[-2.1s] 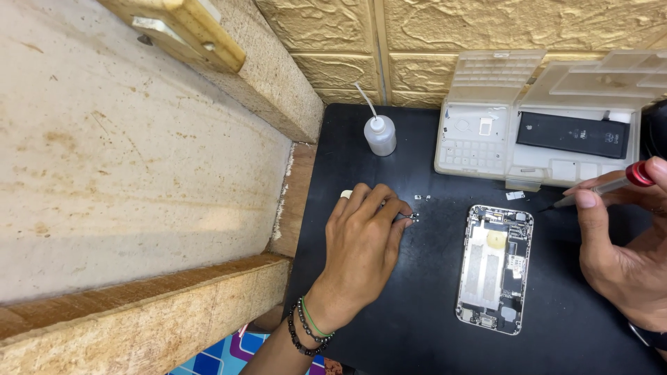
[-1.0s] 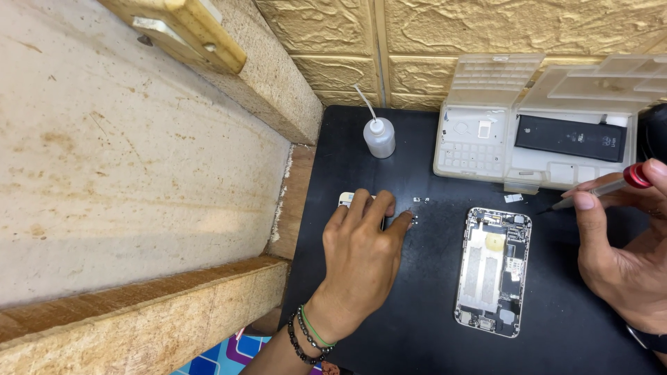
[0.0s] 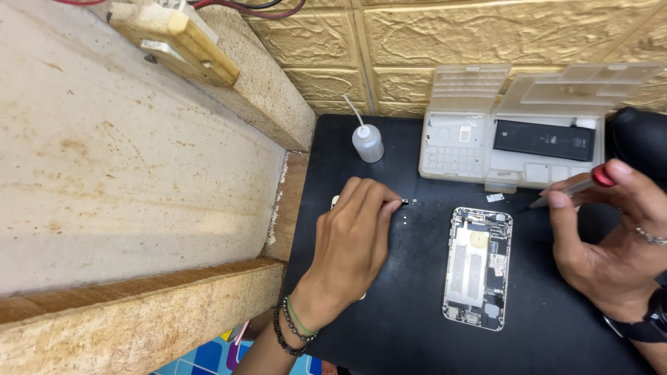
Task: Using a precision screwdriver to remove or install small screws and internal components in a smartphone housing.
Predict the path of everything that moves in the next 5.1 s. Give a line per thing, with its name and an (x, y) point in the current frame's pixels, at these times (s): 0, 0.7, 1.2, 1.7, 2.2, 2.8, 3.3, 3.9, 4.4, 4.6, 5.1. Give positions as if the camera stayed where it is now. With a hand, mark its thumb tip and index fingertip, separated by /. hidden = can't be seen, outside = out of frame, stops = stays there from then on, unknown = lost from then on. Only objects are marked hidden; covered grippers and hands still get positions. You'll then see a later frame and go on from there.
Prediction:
silver precision screwdriver with red cap: (568, 191) (581, 169) (532, 187) (521, 195) (523, 181) (527, 177) (524, 180) (532, 181) (534, 188) (531, 185) (527, 190)
small black phone component: (403, 203) (454, 174) (453, 191) (466, 204) (467, 207) (468, 203) (466, 208) (471, 199) (467, 205) stops
left hand: (392, 199)/(393, 210) (439, 168)/(443, 177) (438, 187)/(441, 193) (450, 197)/(451, 204) (457, 202)/(458, 207) (460, 202)/(450, 211) (458, 202)/(441, 235) (456, 210)/(457, 198) (456, 204)/(458, 205) stops
right hand: (557, 191)/(612, 165) (578, 172)/(580, 141) (496, 207)/(472, 180) (477, 216)/(468, 213) (478, 214)/(469, 199) (479, 212)/(473, 192) (471, 223)/(468, 199) (478, 215)/(479, 186) (474, 218)/(477, 189) (476, 215)/(478, 195) (467, 218)/(474, 195)

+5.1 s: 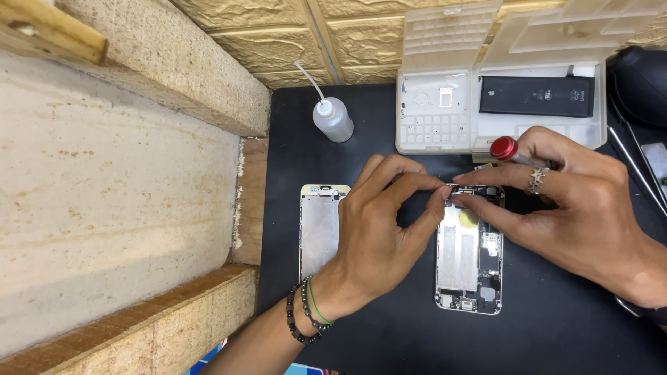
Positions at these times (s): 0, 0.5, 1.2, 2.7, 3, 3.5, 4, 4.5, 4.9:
silver precision screwdriver with red cap: (526, 160) (524, 164) (526, 150) (510, 158) (498, 168) stops
left hand: (442, 185)/(441, 187) (444, 184)/(439, 188) (430, 210)/(436, 197) (418, 203)/(417, 222) (425, 202)/(428, 212) (408, 194)/(413, 206) (397, 183)/(421, 175) (386, 176)/(411, 168) (388, 176)/(412, 169)
right hand: (457, 199)/(463, 172) (460, 198)/(463, 173) (471, 190)/(474, 163) (472, 198)/(480, 186) (465, 208)/(467, 178) (463, 205)/(486, 193) (462, 202)/(485, 197) (463, 197)/(469, 179) (460, 197)/(468, 181)

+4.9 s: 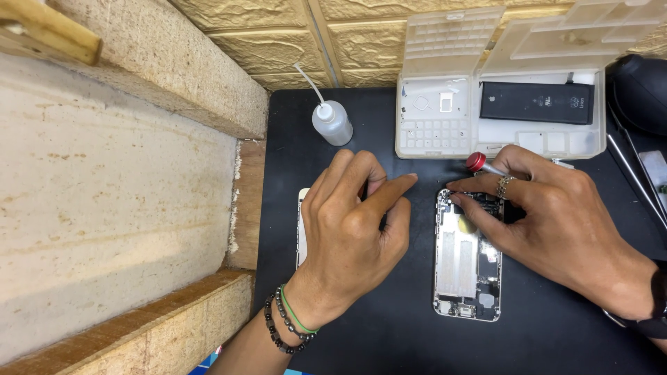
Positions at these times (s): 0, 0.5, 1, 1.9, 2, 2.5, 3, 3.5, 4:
silver precision screwdriver with red cap: (496, 172) (504, 166) (505, 166) (536, 144) (534, 142) (449, 184) (438, 185) (426, 185) (425, 184)
left hand: (388, 182)/(412, 176) (420, 208)/(436, 198) (418, 204)/(446, 194) (279, 158)/(287, 139) (276, 159)/(283, 140) (273, 159)/(280, 140) (272, 161)/(275, 144) stops
right hand: (459, 203)/(467, 186) (467, 198)/(489, 202) (468, 197)/(473, 185) (539, 134)/(542, 83) (538, 136)/(543, 102) (452, 190)/(481, 159) (439, 197)/(484, 156) (425, 197)/(471, 162) (424, 194)/(468, 161)

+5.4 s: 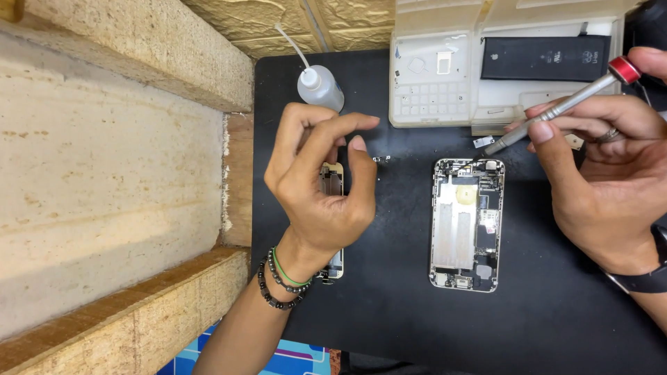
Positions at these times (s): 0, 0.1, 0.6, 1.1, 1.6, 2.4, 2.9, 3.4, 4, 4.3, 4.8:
silver precision screwdriver with red cap: (552, 114) (550, 115) (549, 114) (551, 115) (545, 114) (539, 117) stops
left hand: (352, 135)/(373, 123) (355, 136)/(375, 124) (353, 138)/(372, 125) (395, 154)/(413, 134) (450, 198)/(452, 173) (449, 187)/(447, 173) (447, 183)/(448, 167) (447, 179)/(444, 166) (448, 184)/(444, 174) stops
right hand: (535, 117)/(560, 105) (534, 118)/(560, 103) (534, 116)/(552, 115) (536, 116)/(548, 120) (542, 116)/(545, 115) (536, 119)/(612, 51) (535, 119)/(610, 53) (536, 118)/(617, 53) (533, 119)/(614, 54) (534, 120)/(616, 56) (532, 120)/(621, 58)

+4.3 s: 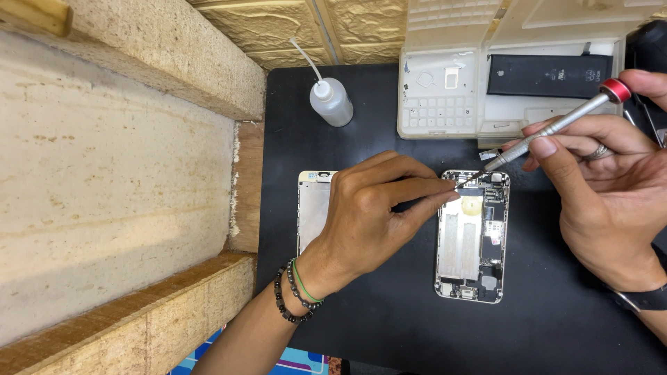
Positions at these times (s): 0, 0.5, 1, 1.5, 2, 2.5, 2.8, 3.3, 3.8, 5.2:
silver precision screwdriver with red cap: (542, 134) (542, 134) (541, 135) (549, 133) (556, 131) (555, 133) (546, 141) (556, 133) (545, 146) (528, 158)
left hand: (457, 194)/(452, 186) (457, 193)/(452, 187) (458, 194)/(452, 185) (418, 191)/(438, 175) (432, 224)/(455, 179) (430, 220)/(456, 176) (431, 220)/(456, 175) (440, 218)/(455, 175) (438, 226)/(459, 177) (437, 210)/(446, 178)
right hand: (540, 135)/(620, 76) (538, 135)/(625, 78) (538, 136)/(626, 79) (534, 135)/(587, 103) (544, 132)/(560, 130) (535, 138)/(578, 120) (528, 143)/(583, 115) (537, 135)/(571, 131) (525, 150)/(616, 112) (511, 168)/(590, 136)

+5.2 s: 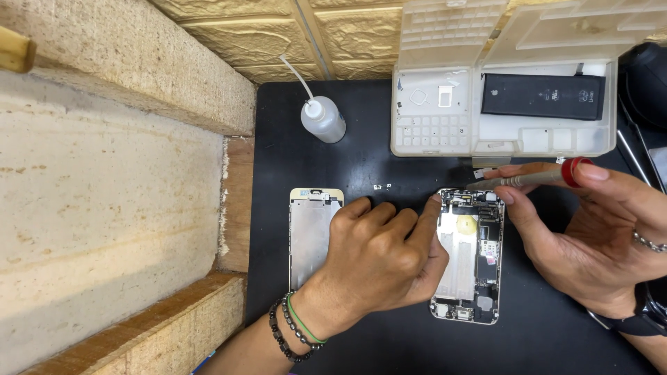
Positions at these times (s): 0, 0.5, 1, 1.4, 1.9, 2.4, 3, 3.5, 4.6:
silver precision screwdriver with red cap: (518, 181) (511, 187) (503, 191) (499, 194) (492, 193) (499, 189) (507, 184) (506, 186) (503, 179)
left hand: (427, 233)/(436, 200) (426, 234)/(438, 200) (434, 242)/(449, 199) (438, 246)/(452, 197) (439, 248)/(451, 205) (442, 225)/(445, 198) (443, 241)/(460, 198) (440, 236)/(456, 200) (441, 231)/(448, 207)
right hand: (501, 189)/(580, 163) (502, 197)/(538, 180) (484, 202)/(549, 190) (473, 209)/(538, 200) (475, 208)/(513, 184) (467, 205)/(529, 176) (469, 201)/(538, 166) (466, 204)/(538, 168) (477, 189)/(537, 169)

